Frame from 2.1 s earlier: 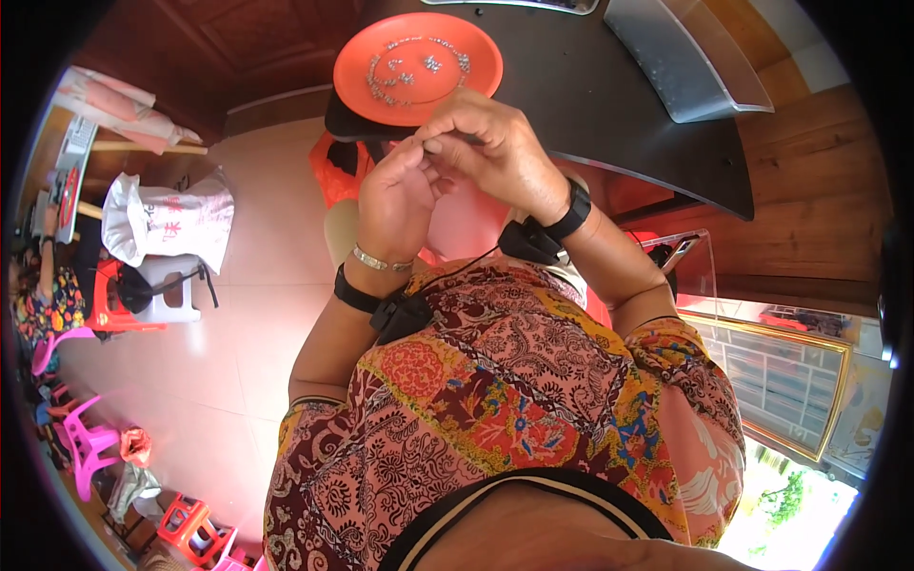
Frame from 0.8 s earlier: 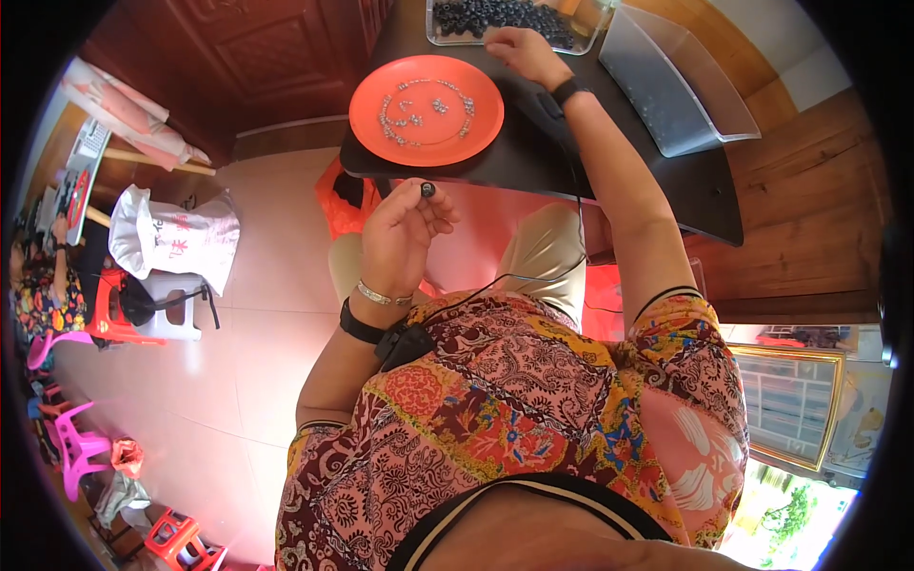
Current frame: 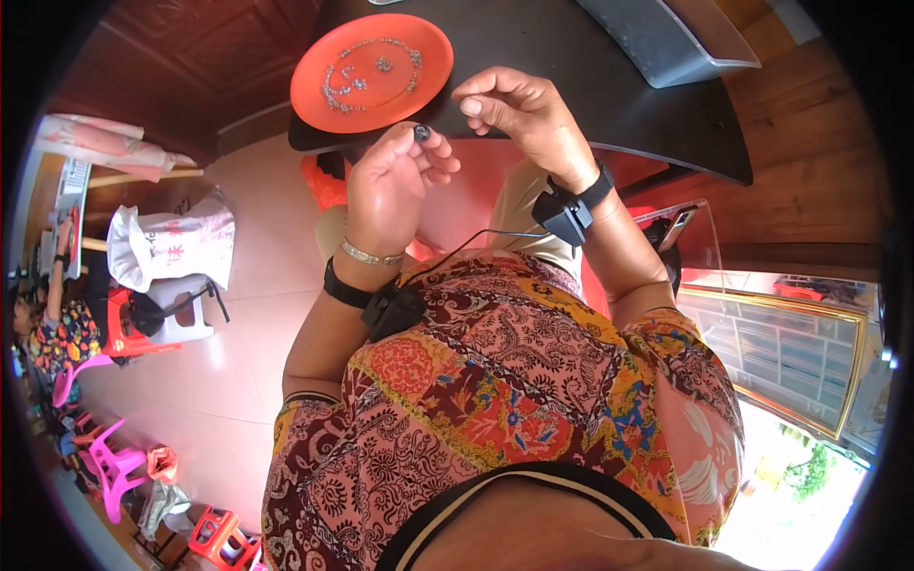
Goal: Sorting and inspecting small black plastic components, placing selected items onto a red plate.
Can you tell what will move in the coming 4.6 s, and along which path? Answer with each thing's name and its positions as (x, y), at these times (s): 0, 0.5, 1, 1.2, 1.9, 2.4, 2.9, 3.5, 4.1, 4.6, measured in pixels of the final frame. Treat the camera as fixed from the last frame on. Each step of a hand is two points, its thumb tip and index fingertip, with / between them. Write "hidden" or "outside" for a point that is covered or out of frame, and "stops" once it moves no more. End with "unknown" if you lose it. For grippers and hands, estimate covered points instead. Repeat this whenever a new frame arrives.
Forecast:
small black plastic component: (421, 134) (418, 136) (422, 138) (423, 141) (427, 150) (431, 155) (430, 154) hidden hidden hidden
left hand: (400, 130)/(426, 141) (401, 139)/(438, 125) (399, 138)/(425, 136) (404, 139)/(427, 143) (409, 146)/(433, 150) (411, 152)/(442, 149) (407, 152)/(440, 154) (355, 149)/(380, 143) (337, 151)/(360, 146) (333, 147)/(357, 143)
right hand: (468, 103)/(456, 100) (428, 141)/(421, 126) (423, 158)/(422, 128) (424, 159)/(424, 126) (429, 158)/(428, 138) (433, 167)/(432, 144) (427, 166)/(426, 145) outside outside (500, 19)/(504, 18)

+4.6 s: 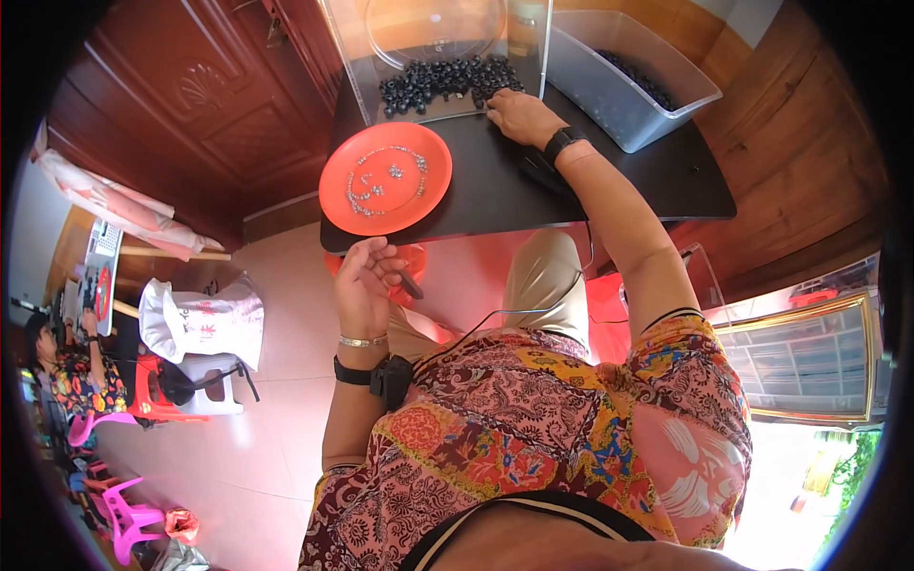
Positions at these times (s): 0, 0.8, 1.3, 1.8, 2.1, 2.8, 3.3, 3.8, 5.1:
small black plastic component: hidden hidden (450, 104) (442, 235) (439, 243) (399, 257) (384, 258) (406, 240) (416, 250)
left hand: (359, 246)/(379, 242) (381, 246)/(403, 249) (391, 235)/(416, 237) (425, 233)/(449, 232) (421, 239)/(443, 239) (386, 257)/(409, 255) (369, 260)/(392, 259) (390, 243)/(416, 240) (400, 249)/(421, 255)
right hand: (489, 112)/(494, 109) (473, 92)/(483, 88) (464, 119)/(456, 103) (452, 246)/(440, 223) (446, 254)/(437, 235) (420, 231)/(415, 220) (395, 184)/(394, 174) (412, 212)/(403, 208) (475, 79)/(474, 70)

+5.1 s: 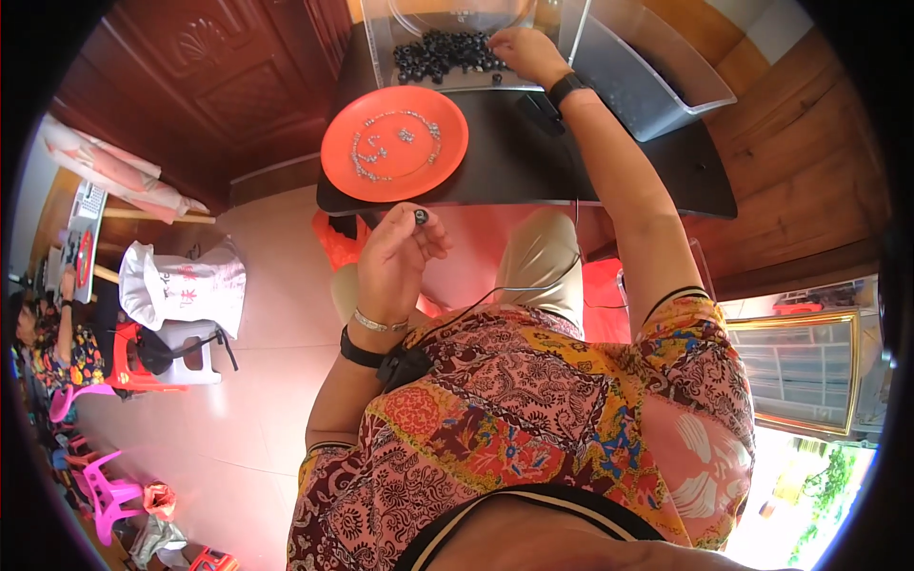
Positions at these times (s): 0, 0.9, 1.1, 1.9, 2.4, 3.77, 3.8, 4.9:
small black plastic component: (420, 217) (424, 211) (438, 201) (463, 200) (464, 201) (464, 210) (464, 210) (465, 218)
left hand: (404, 214)/(425, 222) (407, 210)/(428, 218) (420, 196)/(442, 207) (443, 198)/(467, 203) (444, 196)/(464, 201) (449, 206)/(464, 205) (450, 206)/(464, 205) (451, 214)/(474, 216)
right hand: (490, 51)/(489, 42) (503, 114)/(496, 114) (500, 159)/(488, 161) (476, 191)/(457, 192) (465, 213)/(465, 190) (472, 207)/(468, 199) (472, 206)/(470, 198) (461, 229)/(469, 206)

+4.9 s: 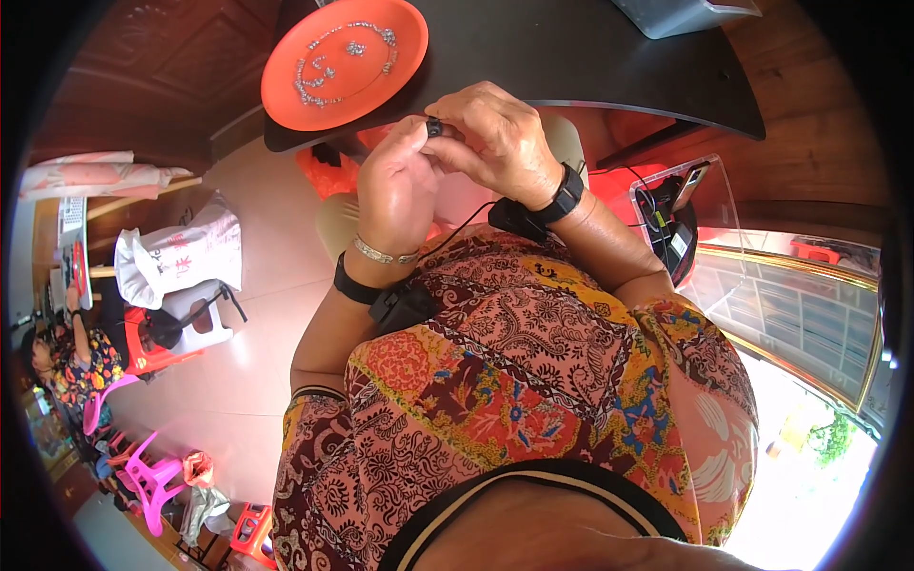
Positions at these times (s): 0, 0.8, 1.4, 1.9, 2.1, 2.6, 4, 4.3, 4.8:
small black plastic component: (434, 128) (433, 132) (436, 149) hidden hidden hidden hidden hidden hidden
small black plastic component: hidden hidden hidden hidden hidden hidden (379, 134) (358, 142) (358, 147)
left hand: (416, 125)/(446, 124) (407, 127)/(443, 125) (419, 139)/(453, 141) (416, 128)/(449, 131) (411, 129)/(441, 133) (396, 133)/(425, 134) (361, 138)/(393, 123) (342, 150)/(369, 141) (343, 155)/(370, 149)
right hand: (432, 142)/(437, 113) (430, 146)/(439, 119) (438, 158)/(437, 136) unknown

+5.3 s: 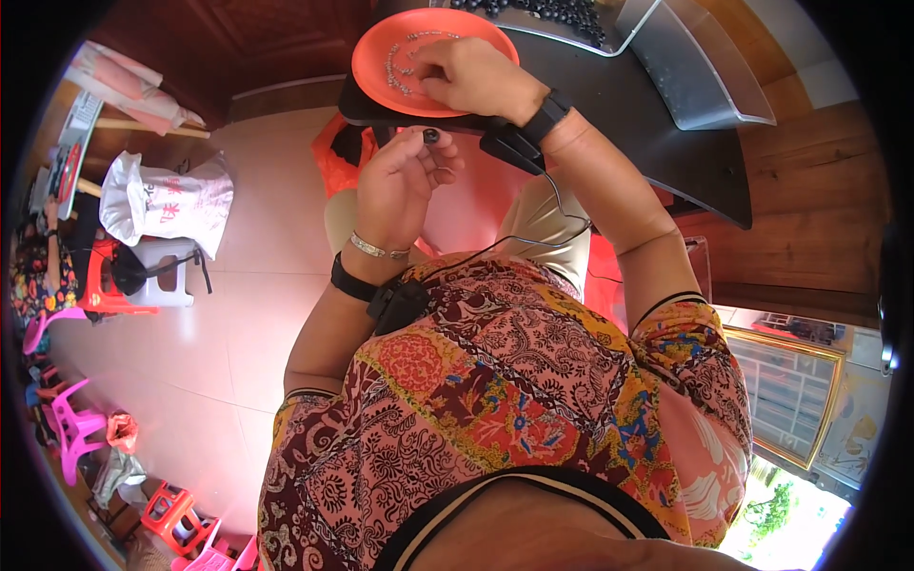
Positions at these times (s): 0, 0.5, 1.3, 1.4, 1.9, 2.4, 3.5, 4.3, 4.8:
small black plastic component: (430, 136) (445, 129) (459, 143) (445, 140) (431, 144) (443, 134) (494, 120) stops
left hand: (414, 136)/(441, 140) (435, 132)/(462, 126) (439, 140)/(463, 146) (431, 138)/(454, 146) (418, 142)/(434, 153) (429, 132)/(447, 141) (474, 115)/(497, 122) stops
right hand: (433, 88)/(426, 80) (457, 134)/(455, 129) (483, 139)/(487, 127) (517, 77)/(518, 69) (565, 20)/(562, 19) (558, 4)/(552, 4) (533, 97)/(513, 87) (526, 105)/(515, 97) (514, 118)/(506, 106)

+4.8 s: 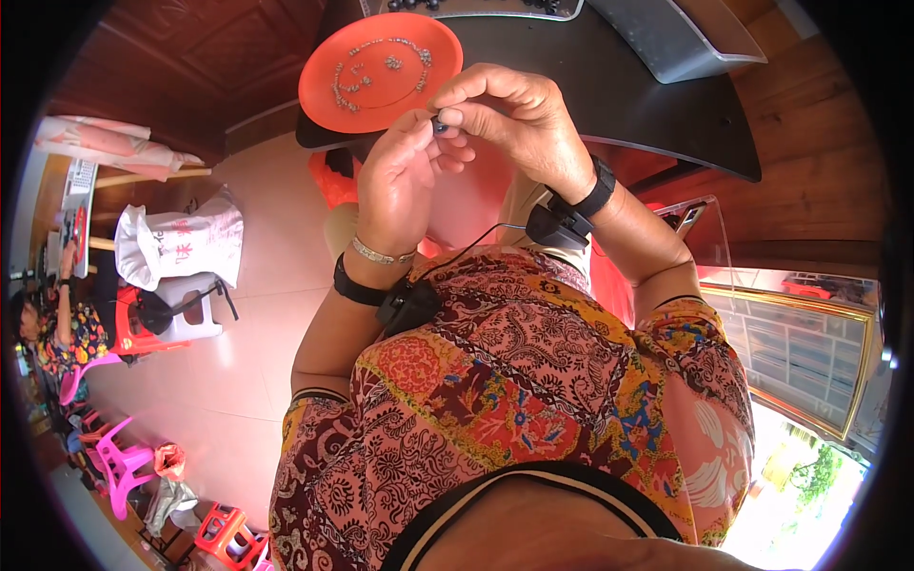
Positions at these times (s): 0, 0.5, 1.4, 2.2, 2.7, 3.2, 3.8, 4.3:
left hand: (417, 123)/(445, 123) (417, 122)/(449, 113) (419, 129)/(446, 123) (428, 135)/(458, 128) (420, 129)/(454, 126) (430, 143)/(455, 148) (372, 149)/(399, 149) (409, 111)/(446, 115)
right hand: (452, 115)/(440, 105) (448, 124)/(435, 111) (443, 150)/(436, 112) (448, 147)/(439, 118) (530, 78)/(536, 55) outside (433, 6)/outside (463, 76)/(448, 70)

